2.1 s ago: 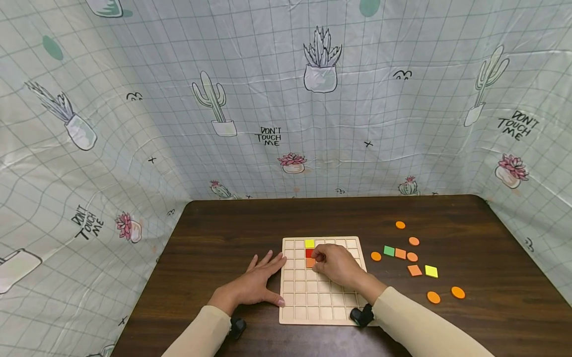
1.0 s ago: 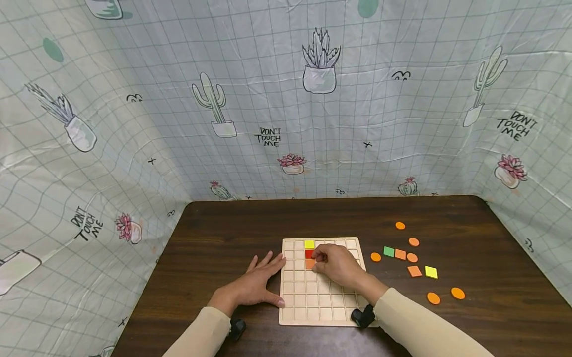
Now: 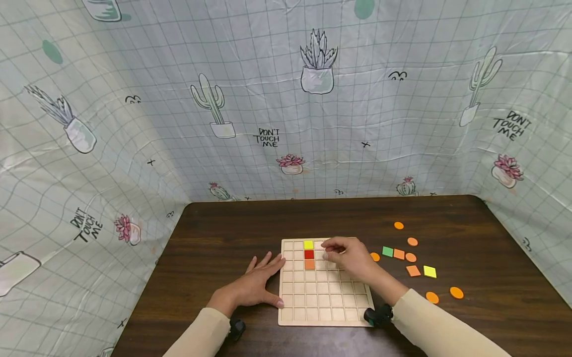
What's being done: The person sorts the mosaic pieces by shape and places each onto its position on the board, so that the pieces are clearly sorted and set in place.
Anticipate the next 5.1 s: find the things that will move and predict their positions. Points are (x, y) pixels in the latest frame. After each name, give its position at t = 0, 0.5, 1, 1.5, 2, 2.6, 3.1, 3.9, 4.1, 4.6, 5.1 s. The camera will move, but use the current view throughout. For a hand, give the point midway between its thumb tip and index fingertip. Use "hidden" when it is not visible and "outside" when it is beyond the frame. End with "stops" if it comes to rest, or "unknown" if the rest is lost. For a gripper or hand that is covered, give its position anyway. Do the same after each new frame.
pale yellow square tile: (430, 272) (430, 272) (430, 272) (430, 272) (430, 272) (428, 269) (428, 269) (428, 258) (423, 257) (407, 255) (391, 254)
right hand: (324, 250) (353, 245) (396, 246) (423, 262) (430, 268) (428, 266) (428, 268) (428, 257) (424, 256) (408, 255) (392, 254)

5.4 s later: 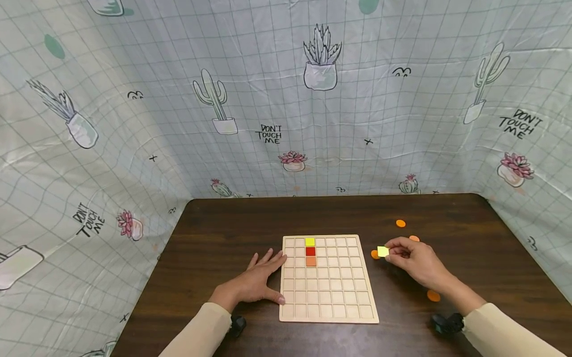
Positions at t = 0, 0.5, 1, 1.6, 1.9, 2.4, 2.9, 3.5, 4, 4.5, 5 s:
pale yellow square tile: (383, 251) (369, 248) (329, 261) (318, 265) (316, 266) (316, 264) (313, 269) stops
right hand: (385, 251) (370, 250) (335, 261) (322, 265) (321, 266) (321, 264) (317, 271) stops

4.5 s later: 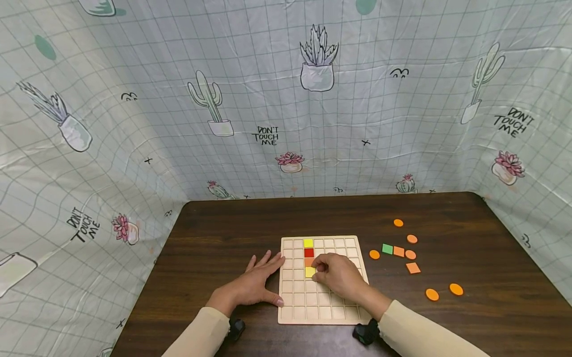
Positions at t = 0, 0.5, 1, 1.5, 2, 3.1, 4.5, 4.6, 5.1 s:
right hand: (313, 272) (313, 272) (314, 272) (314, 273) (315, 272) (337, 259) (414, 266) stops

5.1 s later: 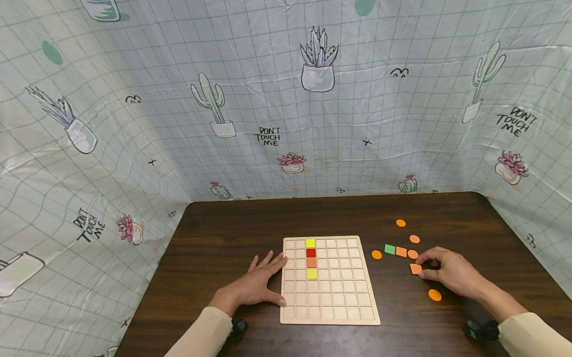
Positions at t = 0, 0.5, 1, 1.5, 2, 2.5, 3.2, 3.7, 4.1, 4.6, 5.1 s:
orange square tile: (416, 269) (415, 261) (409, 258) (395, 258) (378, 256) (360, 258) (331, 267) (317, 279) (315, 283) stops
right hand: (416, 268) (415, 261) (410, 258) (396, 257) (380, 254) (363, 257) (335, 266) (322, 277) (320, 281) (319, 284) (317, 286)

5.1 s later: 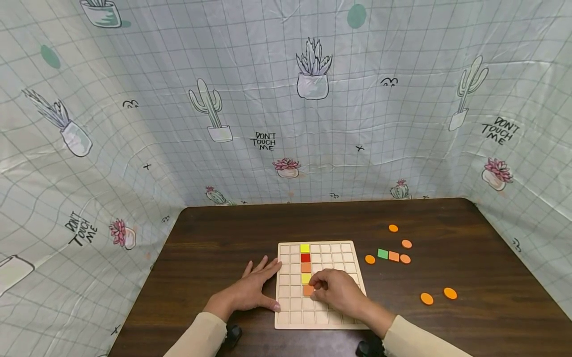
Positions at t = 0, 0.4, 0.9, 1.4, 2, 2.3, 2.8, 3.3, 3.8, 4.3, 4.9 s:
right hand: (312, 290) (311, 291) (311, 290) (311, 289) (313, 282) (319, 274) (350, 255) (386, 246) (395, 254) stops

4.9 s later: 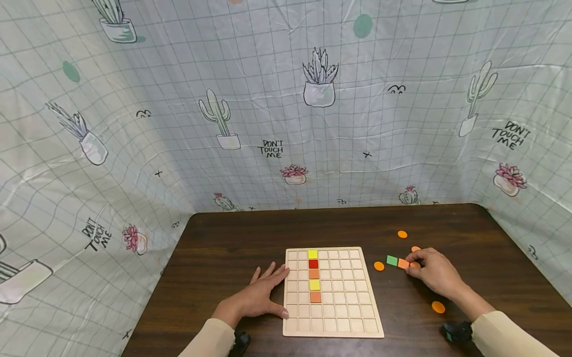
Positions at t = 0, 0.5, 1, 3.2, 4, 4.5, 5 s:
orange square tile: (403, 264) (410, 258) (412, 255) (375, 265) (349, 280) (338, 289) (329, 296)
right hand: (406, 264) (412, 259) (414, 256) (378, 265) (353, 279) (342, 288) (334, 296)

